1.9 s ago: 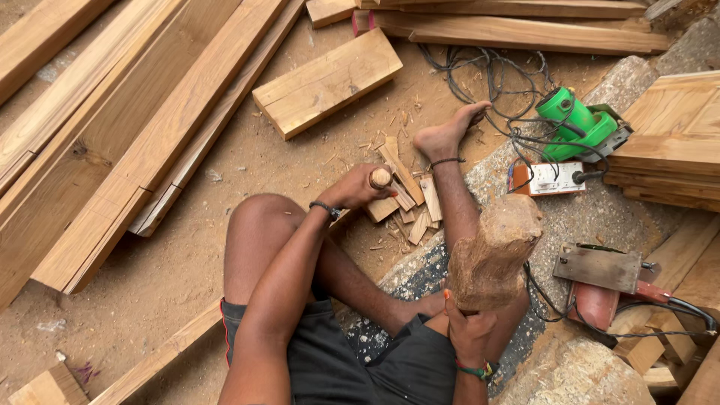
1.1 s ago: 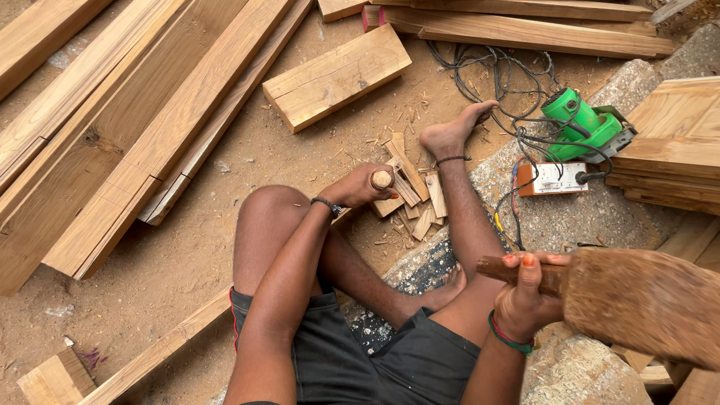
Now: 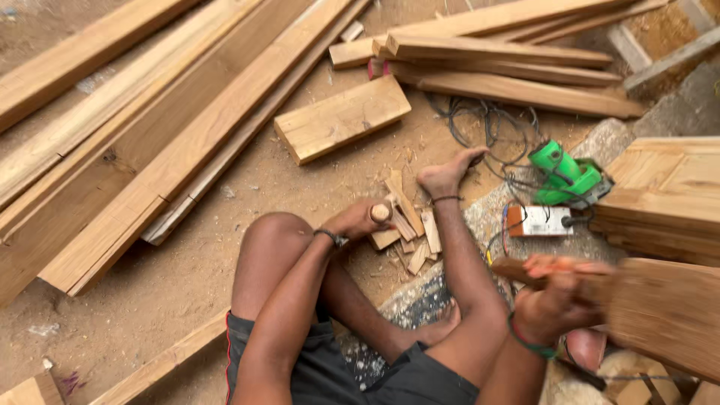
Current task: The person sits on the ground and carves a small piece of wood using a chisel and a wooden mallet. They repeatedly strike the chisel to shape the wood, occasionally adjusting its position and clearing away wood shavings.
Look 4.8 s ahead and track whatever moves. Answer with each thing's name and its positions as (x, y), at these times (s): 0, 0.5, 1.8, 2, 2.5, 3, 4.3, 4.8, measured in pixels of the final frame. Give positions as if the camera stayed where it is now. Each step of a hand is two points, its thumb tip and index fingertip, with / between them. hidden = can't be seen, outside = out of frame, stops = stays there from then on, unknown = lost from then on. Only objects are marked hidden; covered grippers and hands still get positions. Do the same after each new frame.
wooden mallet: (636, 301) (647, 339) (617, 330) (610, 330) (601, 324) (586, 296) (575, 256) (582, 251)
wooden-handled chisel: (380, 214) (384, 207) (389, 201) (385, 197) (383, 182) (384, 191) (384, 201) (381, 206)
left hand: (397, 228)/(386, 222) (398, 222)/(393, 210) (403, 216)/(393, 207) (400, 213)/(389, 202) (399, 199)/(389, 191) (400, 209)/(390, 200) (395, 215)/(387, 207) (395, 221)/(387, 211)
right hand: (563, 270)/(577, 274) (627, 304)/(623, 316) (608, 305)/(615, 317) (617, 302)/(616, 316) (604, 300)/(601, 314) (660, 314)/(632, 315) (519, 241)/(522, 247) (503, 249)/(507, 256)

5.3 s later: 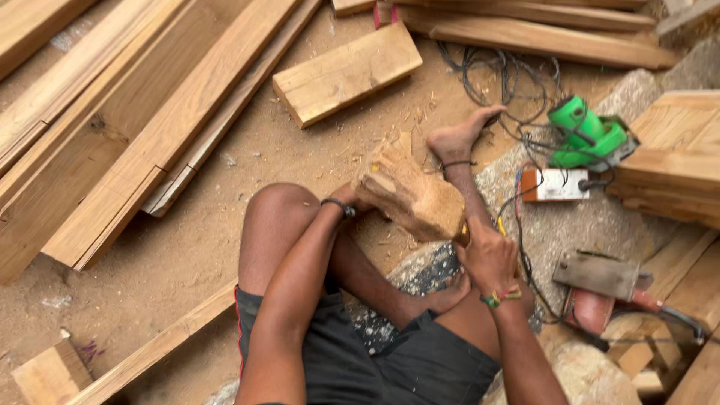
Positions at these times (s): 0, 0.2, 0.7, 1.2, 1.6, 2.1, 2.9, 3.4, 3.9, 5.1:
wooden mallet: (422, 202) (497, 204) (454, 241) (428, 218) (427, 228) (431, 248) (425, 242) (431, 236) (444, 238) (419, 244)
wooden-handled chisel: (387, 182) (385, 180) (388, 181) (437, 250) (448, 286) (451, 306) (459, 307) (454, 297) (454, 262) (437, 266)
long narrow wooden plank: (191, 322) (191, 322) (191, 322) (191, 322) (191, 322) (141, 354) (163, 357) (190, 340) (228, 341) (148, 339)
left hand: (397, 200)/(388, 192) (401, 195)/(389, 187) (406, 190)/(397, 178) (458, 274)/(445, 252) (306, 273)/(287, 221) (127, 384)/(121, 352) (190, 353)/(167, 321) (193, 343)/(177, 327) (242, 247)/(232, 233) (153, 350)/(139, 334)
right hand: (451, 233)/(467, 220) (470, 238)/(490, 234) (426, 277)/(431, 278) (430, 264)/(467, 246) (420, 295)/(412, 291) (424, 302)/(417, 299) (429, 303)/(421, 301) (429, 293)/(420, 290) (442, 269)/(419, 260) (414, 267)/(409, 272)

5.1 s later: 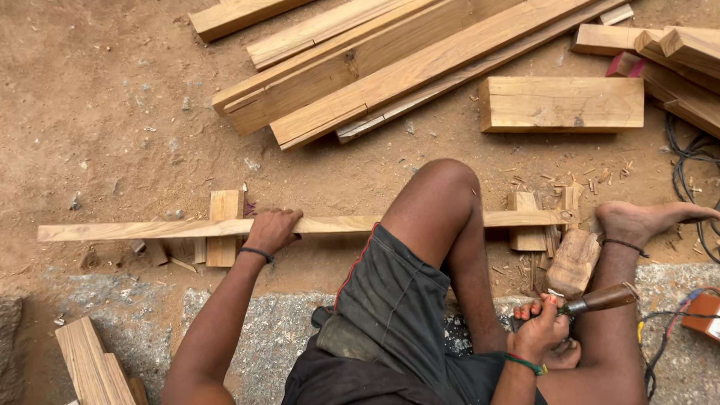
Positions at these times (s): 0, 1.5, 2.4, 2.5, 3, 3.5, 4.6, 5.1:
wooden mallet: (569, 273) (560, 280) (579, 290) (600, 304) (652, 344) (697, 359) outside outside
wooden-handled chisel: (579, 305) (585, 221) (574, 217) (578, 217) (572, 224) (575, 221) (570, 225) (566, 223)
long narrow wooden plank: (302, 225) (326, 217) stops
left hand: (298, 236)/(296, 219) (592, 249)/(598, 218) (581, 243)/(578, 228) (588, 244)/(585, 223) (583, 245)/(575, 232) (583, 243)/(577, 228) (578, 245)/(573, 230) (573, 244)/(568, 229)
right hand: (550, 293)/(541, 294) (540, 295)/(567, 306) (537, 301)/(548, 305) (550, 313)/(560, 318) (578, 330)/(593, 335) (596, 327)/(603, 334) (630, 226)/(666, 229) (622, 191)/(655, 192)

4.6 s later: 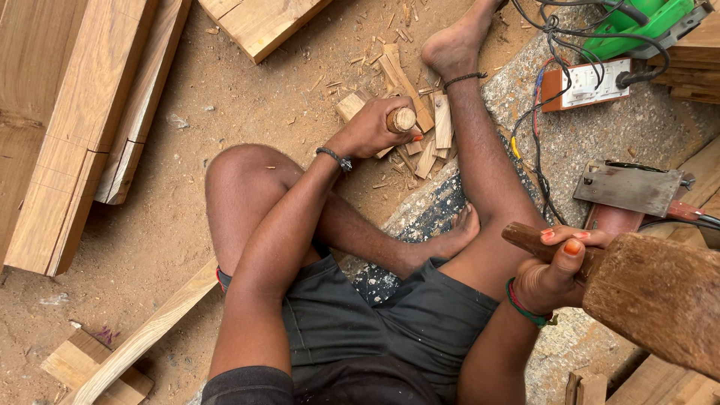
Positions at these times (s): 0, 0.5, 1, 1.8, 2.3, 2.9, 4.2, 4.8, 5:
wooden mallet: (636, 290) (681, 303) (680, 196) (708, 201) (439, 156) (573, 224) (545, 202) (560, 206) (567, 203)
wooden-handled chisel: (401, 121) (397, 120) (395, 121) (387, 129) (396, 120) (408, 110) (400, 103) stops
left hand: (419, 139)/(407, 123) (416, 139)/(403, 124) (416, 140)/(403, 124) (409, 145)/(397, 130) (392, 144)/(390, 118) (430, 127)/(414, 115) (422, 122)/(410, 112) (422, 122)/(407, 110) (424, 120)/(410, 106)
right hand: (450, 80)/(481, 63) (427, 36)/(454, 16) (424, 37)/(453, 18) (610, 187)/(626, 184) (471, 197)/(501, 156) (525, 255)/(527, 255) (504, 236)/(516, 232) (511, 228)/(534, 223) (492, 167)/(527, 157)

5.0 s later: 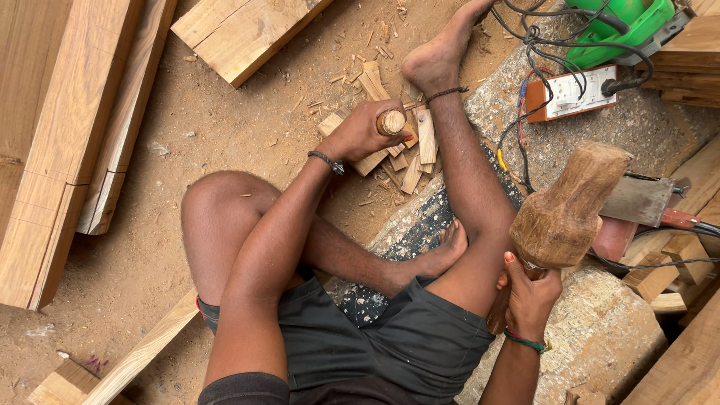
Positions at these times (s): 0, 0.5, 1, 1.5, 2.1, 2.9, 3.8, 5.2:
wooden mallet: (560, 219) (665, 283) (706, 217) (433, 136) (589, 236) hidden hidden hidden
wooden-handled chisel: (390, 124) (389, 118) (393, 121) (374, 104) (347, 79) (427, 199) (501, 232) (465, 218)
long narrow wooden plank: (169, 325) (169, 325) (169, 325) (169, 325) (169, 325) (169, 325) (169, 325) outside
left hand: (412, 139)/(398, 124) (412, 136)/(397, 123) (415, 136)/(404, 121) (406, 137)/(403, 113) (381, 90)/(354, 83) (459, 216)/(437, 166) (222, 288)/(168, 272) outside
right hand: (483, 183)/(518, 172) (423, 33)/(475, 1) (420, 29)/outside (442, 178)/(488, 145) (545, 269)/(558, 266) (460, 58)/(521, 28) (399, 56)/(432, 34) (448, 220)/(437, 226)

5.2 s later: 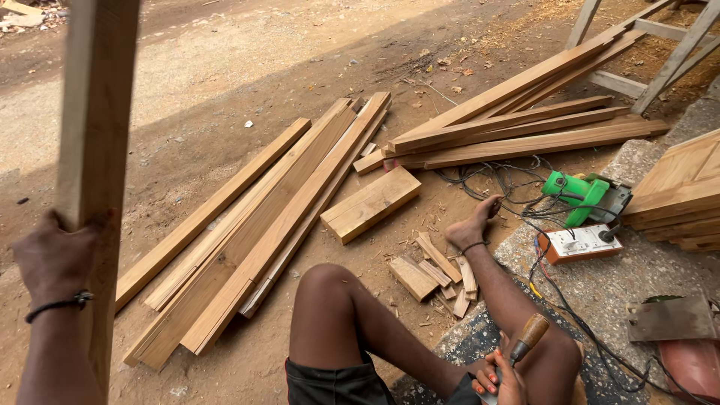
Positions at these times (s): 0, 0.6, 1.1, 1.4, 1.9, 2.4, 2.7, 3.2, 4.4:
wooden-handled chisel: (518, 351) (502, 339) (494, 333) (502, 330) (510, 333) (512, 341) (516, 349) (514, 348) (515, 330)
long narrow wooden plank: (92, 191) (114, 257) (225, 365) (250, 367) (266, 380) (274, 380) (269, 390) (277, 396) (312, 373)
left hand: (108, 216)/(79, 220) (74, 260)/(68, 260) (187, 393)/(201, 378) (235, 376)/(247, 363) (309, 390)/(286, 376) (287, 386)/(265, 376) (280, 394)/(269, 378) outside/(282, 377) (306, 287)/(299, 283)
right hand: (500, 351)/(490, 359) (482, 344)/(475, 350) (471, 345)/(469, 351) (476, 341)/(473, 345) (487, 342)/(481, 346) (485, 348)/(480, 350) (488, 353)/(484, 355) (487, 351)/(483, 352) (490, 336)/(484, 334)

